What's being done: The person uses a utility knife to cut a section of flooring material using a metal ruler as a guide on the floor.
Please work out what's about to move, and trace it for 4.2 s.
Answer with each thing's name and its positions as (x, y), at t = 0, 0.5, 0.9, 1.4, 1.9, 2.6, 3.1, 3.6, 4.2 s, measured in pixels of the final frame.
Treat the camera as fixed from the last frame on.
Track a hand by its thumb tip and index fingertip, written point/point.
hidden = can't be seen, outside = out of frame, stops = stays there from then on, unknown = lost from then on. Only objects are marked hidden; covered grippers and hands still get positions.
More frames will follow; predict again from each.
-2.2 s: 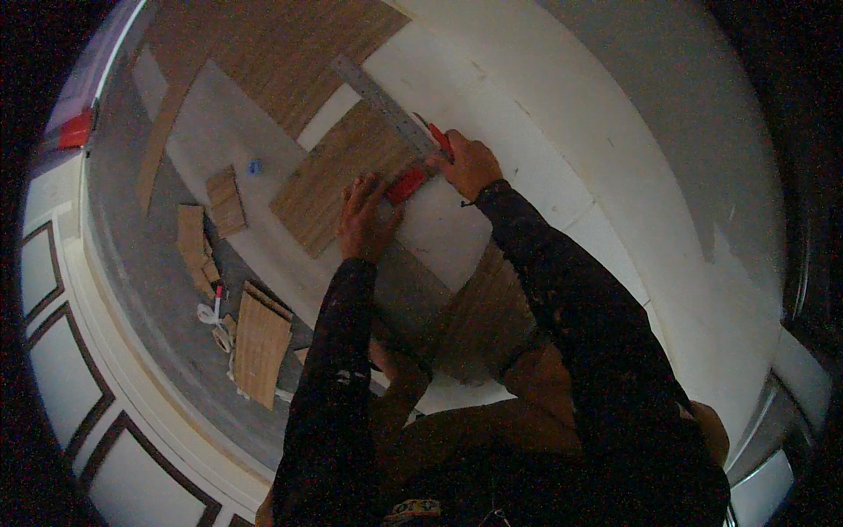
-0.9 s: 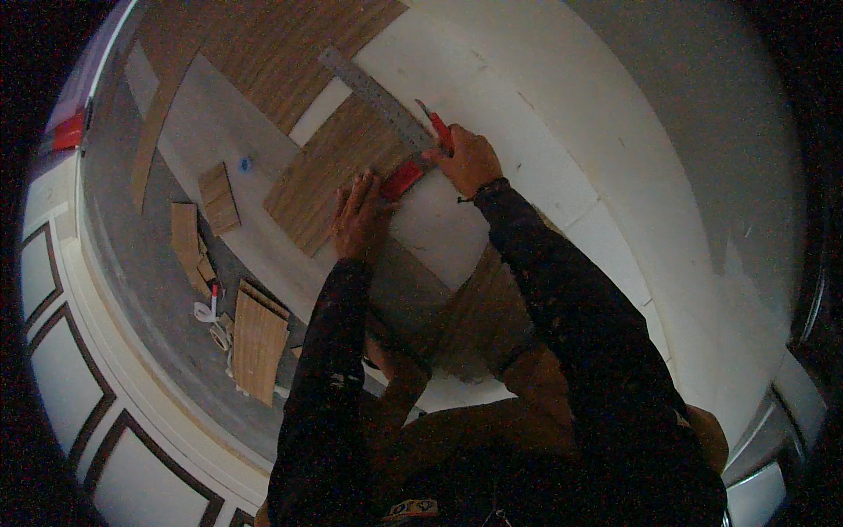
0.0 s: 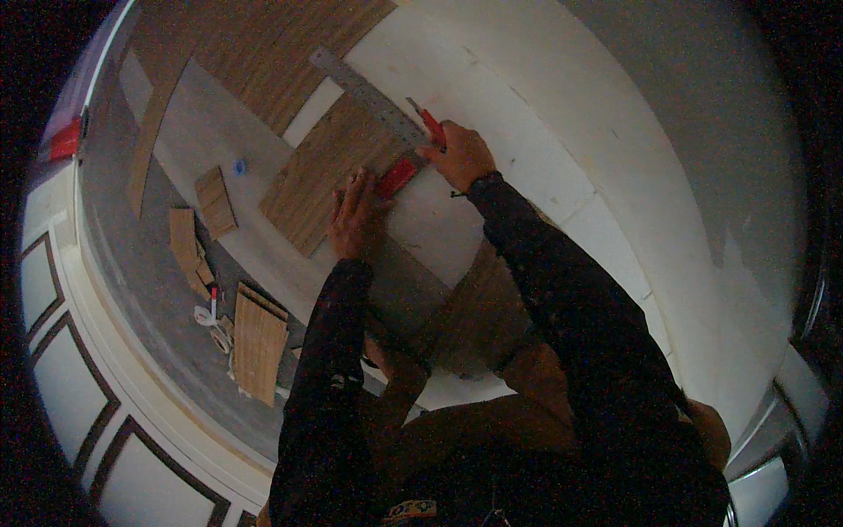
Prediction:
red utility knife: (432, 125) (430, 124) (435, 125) (448, 131) (444, 124) stops
left hand: (388, 203)/(372, 174) (396, 188)/(381, 142) (400, 188)/(392, 147) (411, 200)/(395, 169) (407, 197)/(384, 170) stops

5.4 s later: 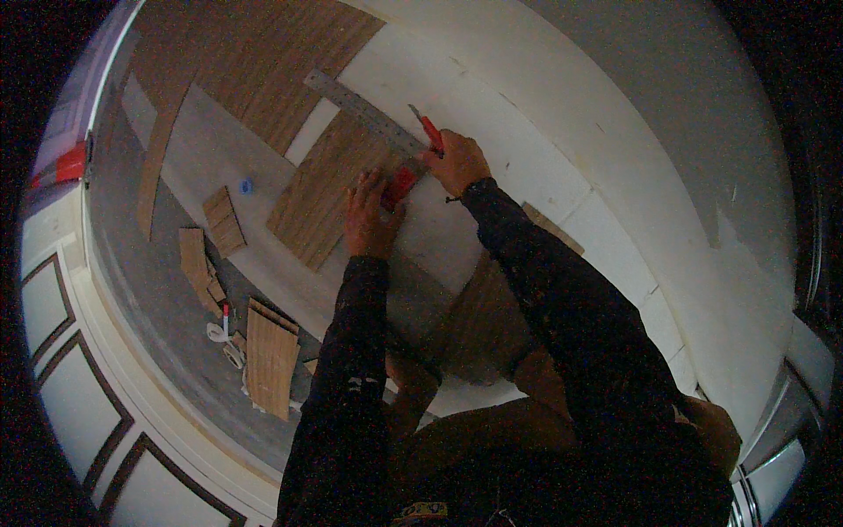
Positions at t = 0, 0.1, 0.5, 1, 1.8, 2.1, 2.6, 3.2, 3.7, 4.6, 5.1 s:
red utility knife: (431, 130) (432, 131) (433, 129) (427, 131) (438, 133) (443, 139) (435, 137) (388, 95) (394, 108) (404, 112) (410, 126)
metal square ruler with red handle: (371, 119) (373, 117) (373, 115) (369, 118) (385, 123) (379, 121) (373, 113) (368, 105) (370, 109) (375, 102) (381, 113)
wood-grain flooring plank: (327, 188) (329, 188) (329, 186) (310, 199) (323, 201) (328, 201) (329, 200) (327, 198) (333, 201) (329, 185) (332, 184)
left hand: (400, 205)/(386, 181) (399, 205)/(385, 181) (395, 185)/(380, 168) (353, 113)/(329, 108) (360, 117)/(338, 108) (360, 118)/(338, 106) (370, 117)/(343, 102) (368, 109)/(347, 100) (382, 118)/(359, 105) (384, 111)/(364, 95) (385, 122)/(367, 105)
right hand: (419, 154)/(440, 149) (419, 153)/(439, 147) (419, 153)/(439, 147) (416, 151)/(439, 148) (421, 156)/(441, 152) (428, 158)/(444, 156) (426, 150)/(443, 147) (391, 103)/(406, 103) (397, 117)/(411, 116) (412, 121)/(419, 121) (416, 136)/(424, 134)

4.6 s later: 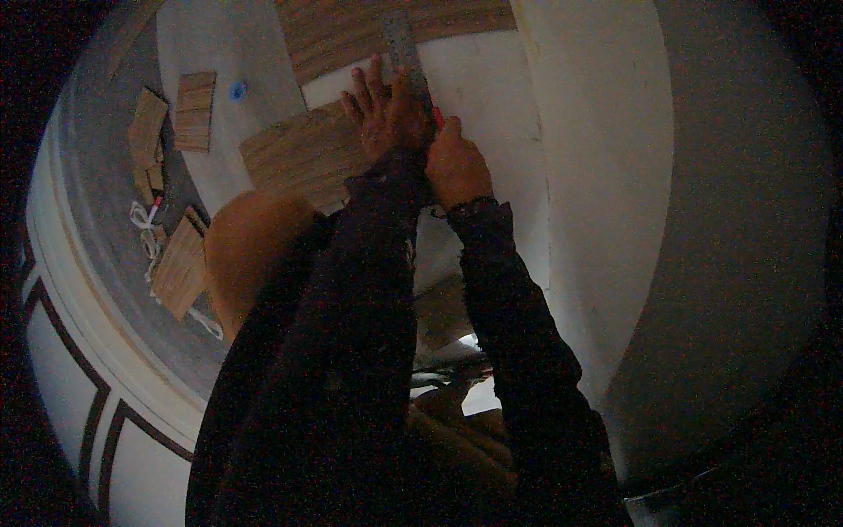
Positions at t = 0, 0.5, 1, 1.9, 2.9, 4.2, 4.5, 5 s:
red utility knife: (436, 115) (432, 133) (431, 128) (430, 134) (445, 188) (448, 127) (439, 155) (439, 159)
wood-grain flooring plank: (312, 154) (316, 149) (312, 143) (313, 135) (310, 127) (330, 129) (317, 133) (318, 126)
left hand: (415, 97)/(406, 67) (408, 106)/(402, 79) (405, 103)/(403, 76) (402, 99)/(399, 67) (395, 79)/(390, 56) (428, 98)/(423, 66) (407, 88)/(404, 63) (403, 82)/(404, 61)
right hand: (438, 135)/(445, 131) (432, 152)/(441, 148) (431, 150)/(443, 144) (429, 151)/(439, 148) (446, 205)/(458, 202) (452, 150)/(463, 149) (427, 174)/(447, 172) (436, 181)/(449, 174)

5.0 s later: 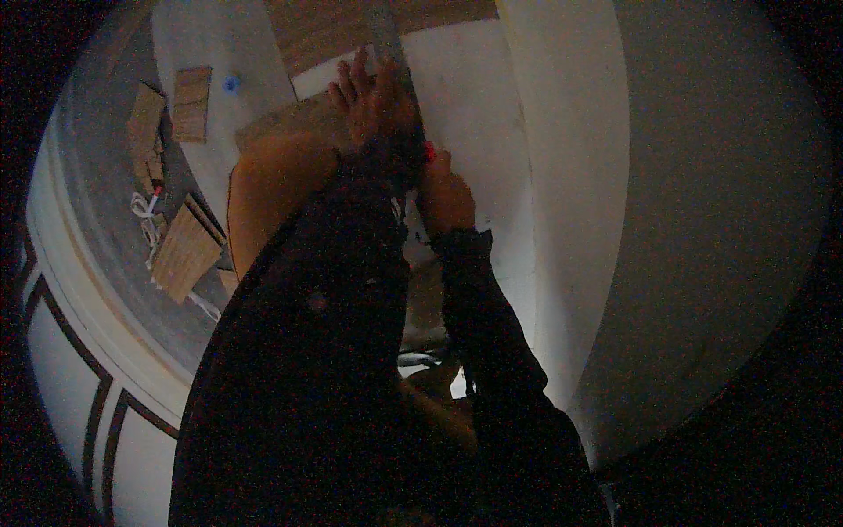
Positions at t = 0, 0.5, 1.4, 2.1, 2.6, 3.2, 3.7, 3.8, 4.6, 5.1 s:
red utility knife: (429, 150) (447, 170) (432, 113) (430, 146) (445, 191) (428, 95) (453, 197) (445, 200) (445, 105) (458, 133)
metal square ruler with red handle: (403, 79) (407, 91) (412, 83) (403, 77) (396, 84) (407, 76) (415, 81) (403, 82) (424, 66) (410, 63)
wood-grain flooring plank: (310, 121) (316, 132) (318, 130) (306, 111) (302, 122) (311, 124) (313, 111) (301, 119) (323, 99) (313, 107)
left hand: (393, 76)/(394, 56) (397, 92)/(393, 68) (417, 95)/(405, 67) (407, 89)/(401, 54) (373, 86)/(376, 65) (409, 89)/(397, 61) (406, 80)/(406, 57) (400, 83)/(398, 60) (432, 71)/(420, 40) (410, 67)/(401, 41)
right hand: (426, 172)/(439, 165) (436, 190)/(444, 184) (427, 133)/(438, 135) (426, 167)/(445, 164) (440, 209)/(450, 207) (424, 115)/(438, 119) (452, 212)/(463, 210) (443, 216)/(451, 214) (446, 124)/(461, 128) (449, 148)/(457, 152)

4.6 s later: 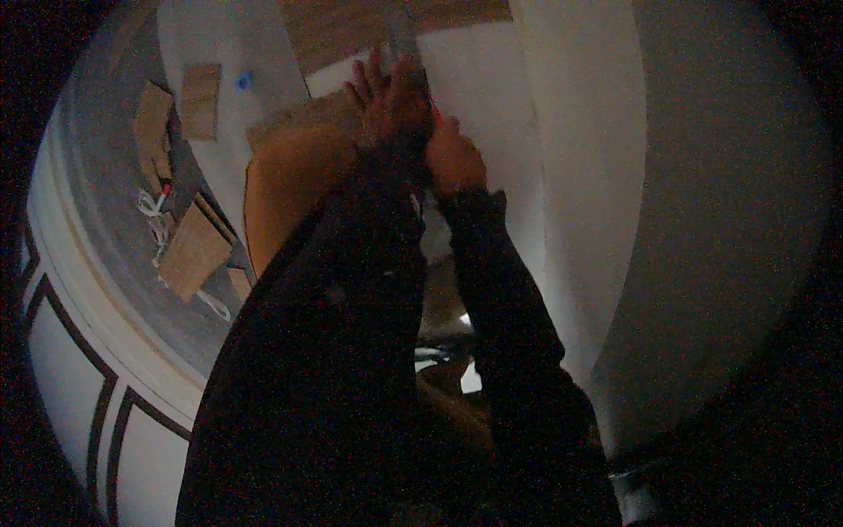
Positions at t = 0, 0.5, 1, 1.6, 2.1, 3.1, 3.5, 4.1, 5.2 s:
red utility knife: (436, 116) (448, 144) (415, 98) (426, 125) (451, 138) (457, 113) (468, 116) (480, 174) (476, 51)
metal square ruler with red handle: (415, 79) (400, 76) (395, 86) (402, 87) (399, 77) (417, 41) (432, 65) (430, 141) (423, 216)
wood-grain flooring plank: (321, 115) (312, 122) (309, 129) (313, 122) (310, 128) (310, 94) (311, 107) (343, 136) (304, 126)
left hand: (423, 83)/(410, 55) (403, 80)/(392, 56) (397, 93)/(385, 66) (406, 91)/(393, 63) (400, 78)/(390, 48) (402, 29)/(398, 7) (412, 34)/(396, 12) (369, 74)/(380, 48) (285, 214)/(272, 199)
right hand: (437, 135)/(452, 137) (439, 159)/(448, 161) (410, 108)/(423, 119) (425, 141)/(440, 143) (448, 153)/(462, 159) (458, 128)/(469, 128) (433, 137)/(470, 125) (452, 199)/(476, 178) (475, 63)/(497, 56)

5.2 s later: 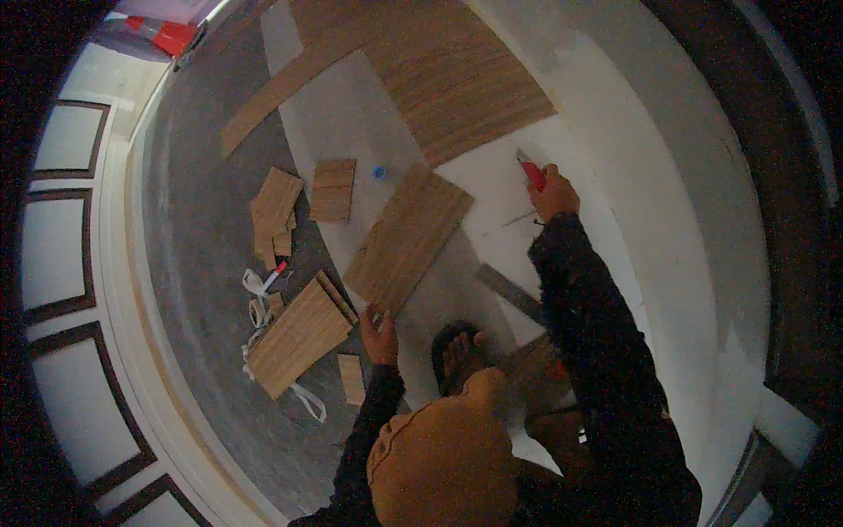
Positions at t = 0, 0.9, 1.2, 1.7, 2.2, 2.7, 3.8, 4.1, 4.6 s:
red utility knife: (531, 171) (601, 301) stops
wood-grain flooring plank: (408, 240) (429, 236) (419, 239) (436, 240) (548, 155) (531, 168) (511, 171) (513, 177) (526, 179)
left hand: (388, 310)/(375, 300) (408, 283)/(388, 275) (390, 287)/(376, 285) (389, 295)/(390, 290) (485, 197)/(482, 188) (510, 237)/(491, 202) (471, 238)/(466, 211) (473, 233)/(466, 206) (492, 234)/(482, 209)
right hand: (531, 182)/(544, 175) (535, 199)/(546, 178) (497, 226)/(506, 212) (480, 214)/(499, 194) (608, 151)/(629, 121) (603, 156)/(615, 129) (561, 167)/(568, 136) (561, 200)/(553, 164) (580, 192)/(569, 169)

